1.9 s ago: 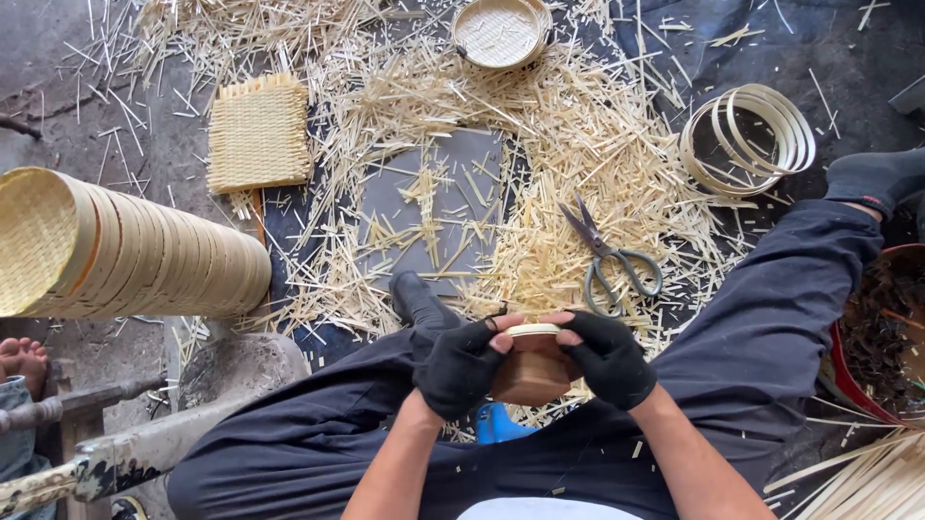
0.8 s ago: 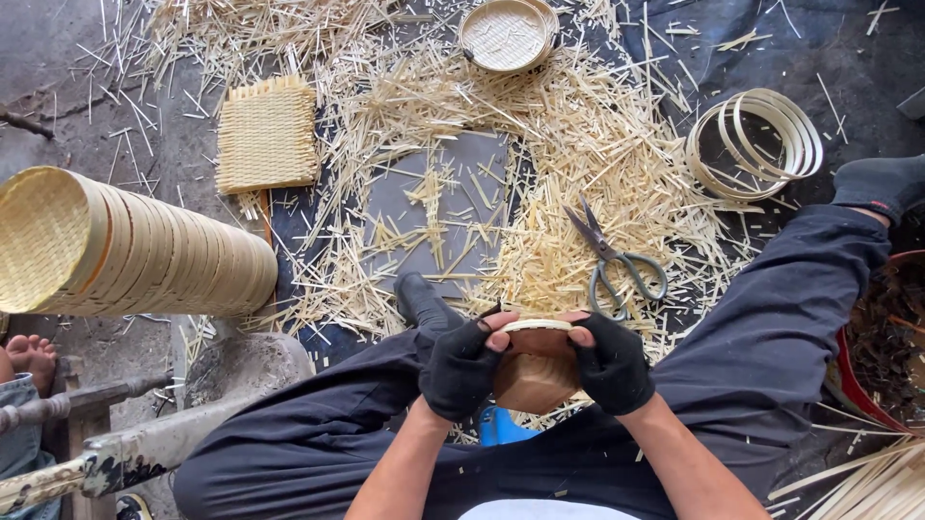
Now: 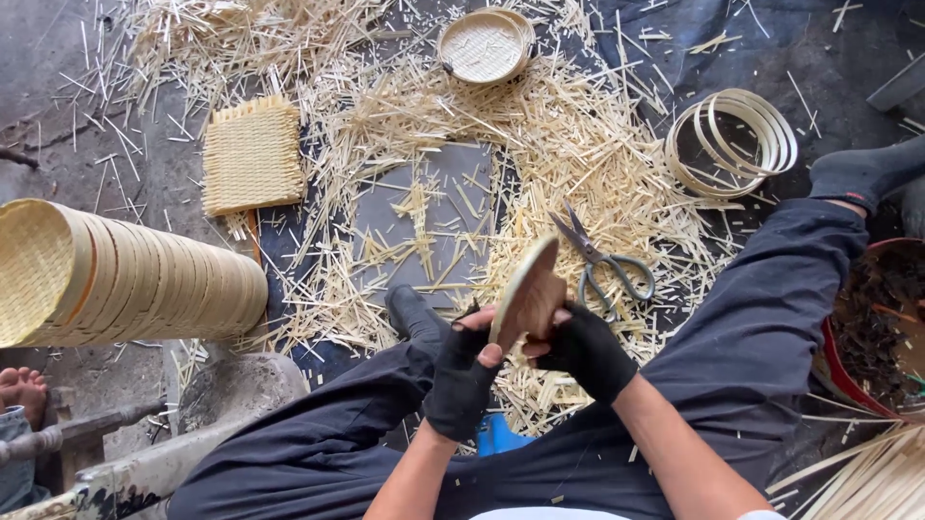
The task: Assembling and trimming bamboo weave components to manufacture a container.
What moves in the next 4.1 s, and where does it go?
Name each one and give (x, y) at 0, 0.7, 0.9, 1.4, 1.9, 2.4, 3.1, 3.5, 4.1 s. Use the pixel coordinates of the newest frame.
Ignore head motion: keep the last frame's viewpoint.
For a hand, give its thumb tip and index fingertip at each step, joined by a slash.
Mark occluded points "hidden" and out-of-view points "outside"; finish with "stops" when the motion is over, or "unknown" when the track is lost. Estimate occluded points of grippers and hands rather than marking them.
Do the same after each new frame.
round wooden mold with block handle: (535, 300) (543, 313) (553, 312) (538, 319) (543, 318) (547, 316) (533, 328) (520, 335) (630, 294)
round woven bamboo tray: (520, 289) (527, 299) (539, 309) (526, 304) (532, 294) (531, 292) (522, 296) (497, 298) (508, 321)
left hand: (497, 347)/(495, 316) (516, 339)/(512, 308) (521, 351)/(518, 323) (513, 333)/(511, 319) (512, 318)/(506, 300) (506, 326)/(499, 323) (500, 315)/(504, 320) (472, 314)/(478, 308) (439, 305)/(464, 299)
right hand: (561, 311)/(540, 309) (546, 351)/(568, 281) (549, 321)/(553, 300) (527, 354)/(558, 297) (521, 355)/(558, 301) (530, 343)/(568, 296) (515, 364)/(545, 308) (512, 367)/(542, 308) (564, 299)/(559, 306)

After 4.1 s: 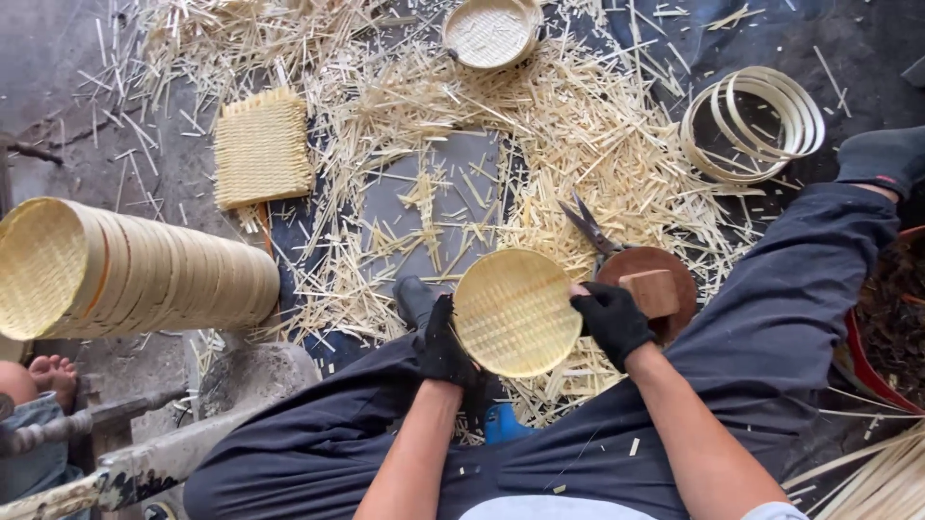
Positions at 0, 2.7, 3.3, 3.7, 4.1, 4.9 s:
round wooden mold with block handle: (647, 292) (647, 292) (647, 292) (712, 326) (565, 302) (496, 243)
round woven bamboo tray: (517, 312) (114, 265) (77, 278) stops
left hand: (450, 298)/(474, 290) (133, 305)/(139, 305) (162, 307)/(185, 309) (392, 302)/(392, 293) (293, 253)/(289, 270) (340, 225)/(329, 227)

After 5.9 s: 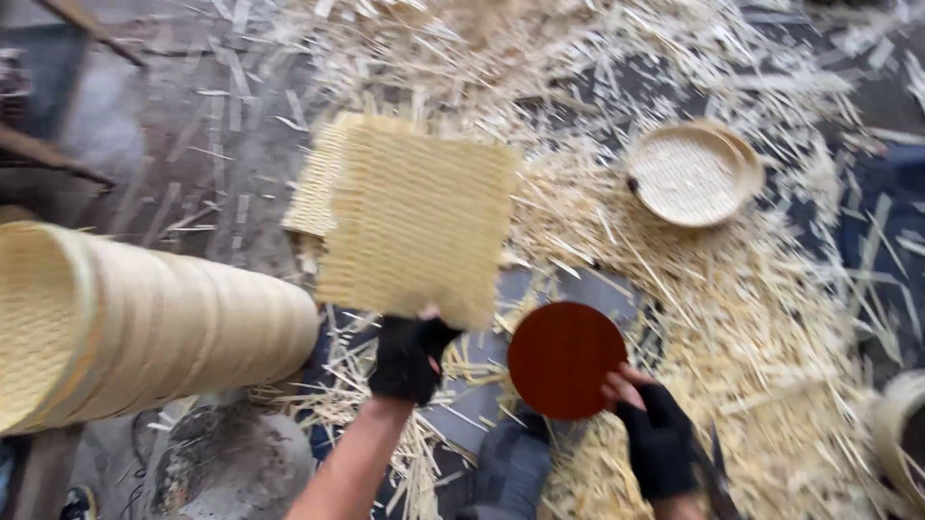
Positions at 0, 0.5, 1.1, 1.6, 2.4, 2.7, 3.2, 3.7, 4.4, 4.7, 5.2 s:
square woven bamboo mat: (419, 225) (597, 373) (571, 373) (570, 378) (589, 378) (610, 363) (608, 363) (581, 385) (603, 396) (620, 424) (630, 474)
large metal scissors: (718, 477) (718, 477) (718, 477) (718, 477) (718, 477) (718, 477) (718, 477) (718, 477) (718, 477) outside outside
left hand: (430, 306)/(427, 285) (478, 379)/(489, 363) (486, 367)/(493, 377) (499, 383)/(497, 380) (506, 379)/(505, 376) (508, 376)/(506, 367) (505, 377)/(504, 371) (502, 384)/(501, 381) (586, 437)/(575, 360) (585, 433)/(587, 355) (591, 441)/(593, 359)
right hand: (629, 394)/(628, 375) (645, 413)/(642, 418) (635, 397)/(631, 399) (635, 396)/(636, 393) (641, 401)/(642, 394) (657, 402)/(658, 393) (656, 400)/(658, 391) (633, 401)/(633, 400) (641, 405)/(641, 405) (727, 514)/(751, 489) outside

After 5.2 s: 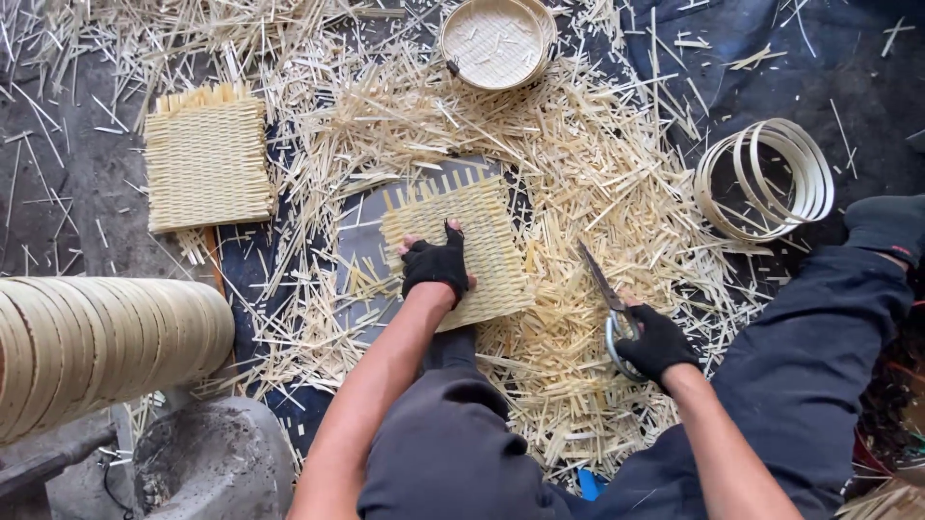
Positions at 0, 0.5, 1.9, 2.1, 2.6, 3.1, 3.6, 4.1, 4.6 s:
square woven bamboo mat: (457, 248) (455, 250) (458, 249) (454, 249) (453, 248) (453, 245) (459, 251) (444, 221) (441, 217)
large metal scissors: (614, 311) (558, 340) (547, 311) (531, 286) (534, 283) (548, 318) (584, 314) (595, 307) (595, 307)
left hand: (474, 280)/(452, 215) (476, 278)/(453, 214) (478, 276)/(455, 214) (477, 277)/(456, 214) (474, 273)/(454, 211) (476, 275)/(454, 212) (464, 222)/(414, 218) (463, 235)/(464, 210) (438, 257)/(426, 224)
right hand: (613, 336)/(618, 304) (566, 329)/(549, 306) (552, 301)/(545, 277) (540, 274)/(530, 253) (539, 267)/(526, 247) (554, 307)/(538, 286) (568, 327)/(584, 283) (486, 237)/(469, 208) (480, 242)/(466, 213)

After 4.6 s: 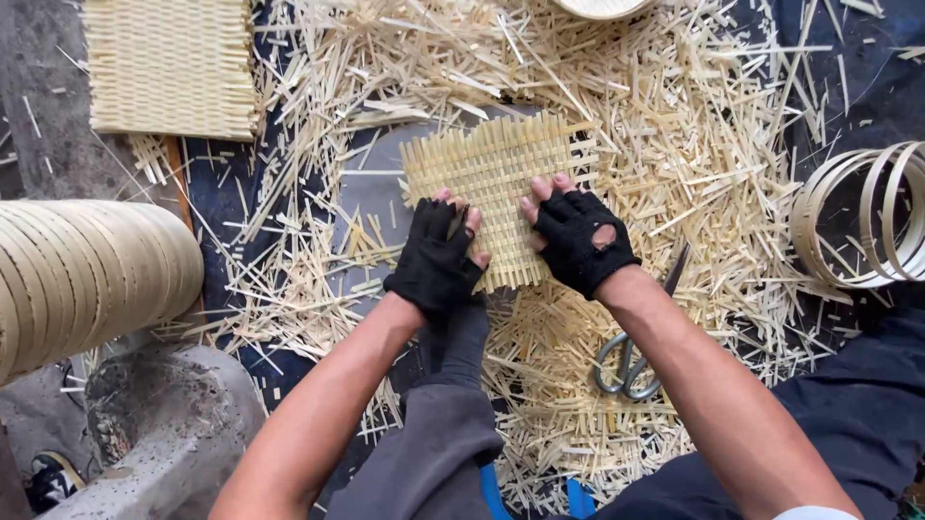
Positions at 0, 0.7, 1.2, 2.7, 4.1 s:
square woven bamboo mat: (494, 202) (488, 199) (497, 202) (515, 203) (501, 210)
thin bamboo hoop: (902, 212) (902, 212) (902, 212) outside (518, 241)
left hand: (481, 254)/(475, 211) (506, 284)/(497, 212) (494, 301)/(492, 211) (530, 255)/(512, 218) (392, 205)/(435, 192)
right hand: (535, 241)/(526, 203) (525, 280)/(516, 216) (518, 280)/(516, 215) outside (595, 229)/(584, 226)

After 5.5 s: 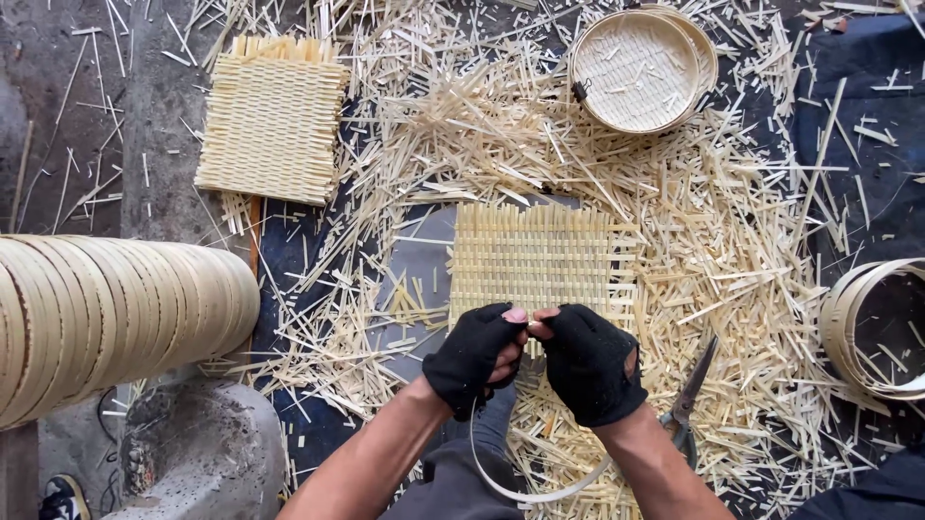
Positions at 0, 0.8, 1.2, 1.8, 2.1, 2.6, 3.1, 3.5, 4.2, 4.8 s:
square woven bamboo mat: (538, 274) (538, 274) (538, 274) (537, 274) (536, 281) (539, 295) (543, 303) (543, 307) (537, 288) (537, 301)
thin bamboo hoop: (538, 410) (541, 291) (536, 279) (537, 278) (538, 280) (540, 290) (539, 301) (540, 307) (532, 293) (533, 305)
left hand: (519, 313)/(518, 340) (473, 282)/(470, 261) (475, 273)/(471, 253) (477, 272)/(472, 253) (479, 275)/(472, 258) (485, 282)/(478, 262) (484, 288)/(482, 268) (488, 280)/(489, 261) (500, 242)/(487, 256) (493, 247)/(479, 261)
right hand: (546, 333)/(538, 317) (611, 292)/(612, 283) (599, 274)/(606, 273) (600, 273)/(603, 276) (600, 275)/(604, 274) (601, 289)/(606, 289) (598, 310)/(603, 311) (602, 306)/(608, 288) (592, 263)/(592, 270) (598, 268)/(595, 275)

